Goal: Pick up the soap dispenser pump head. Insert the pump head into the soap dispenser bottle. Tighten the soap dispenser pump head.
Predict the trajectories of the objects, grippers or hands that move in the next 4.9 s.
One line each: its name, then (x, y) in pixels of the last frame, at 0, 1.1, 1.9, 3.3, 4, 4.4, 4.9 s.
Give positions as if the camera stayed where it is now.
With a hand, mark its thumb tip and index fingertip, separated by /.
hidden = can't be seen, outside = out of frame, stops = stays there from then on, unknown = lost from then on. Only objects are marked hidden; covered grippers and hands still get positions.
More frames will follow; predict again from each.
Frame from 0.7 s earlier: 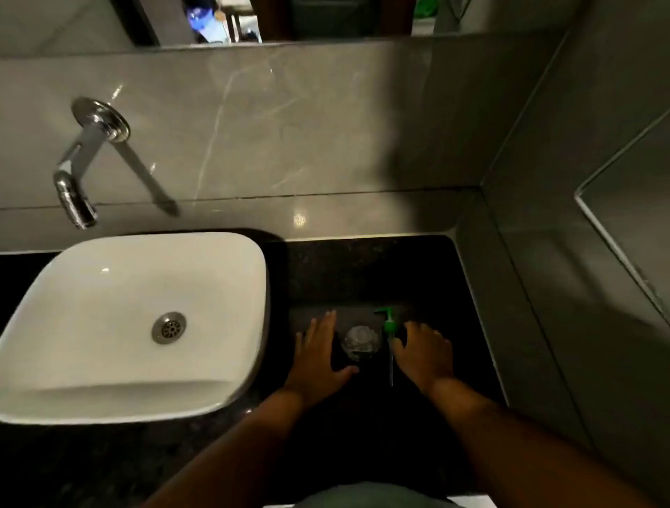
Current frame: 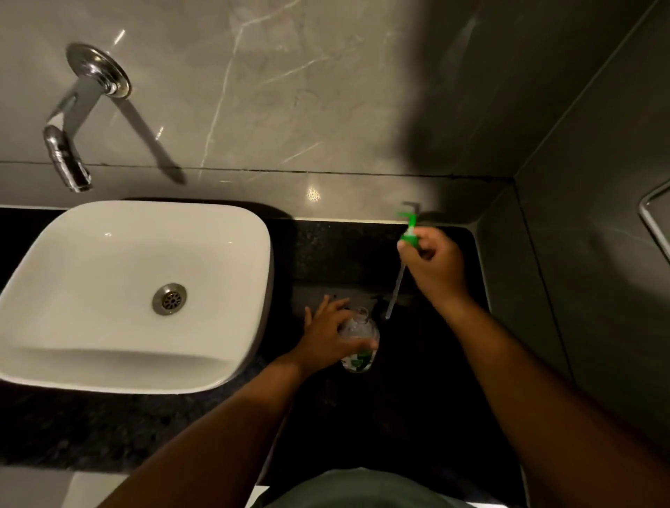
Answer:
green soap pump head with clear tube: (409, 241) (398, 255) (365, 310) (373, 313) stops
right hand: (399, 244)/(404, 234) (391, 261)/(400, 245) (357, 323)/(367, 304) (354, 319)/(376, 317) (370, 337)/(386, 295) (365, 331)/(385, 283) (356, 326)/(373, 291)

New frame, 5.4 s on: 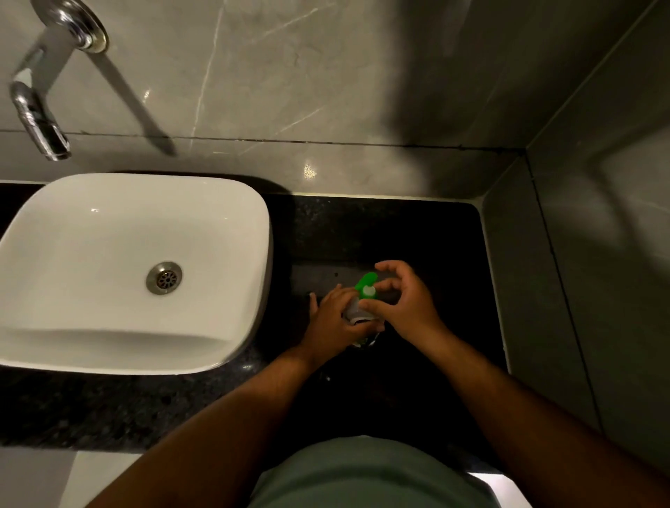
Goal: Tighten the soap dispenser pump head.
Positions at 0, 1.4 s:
right hand: (357, 304)/(374, 268) (354, 309)/(388, 311)

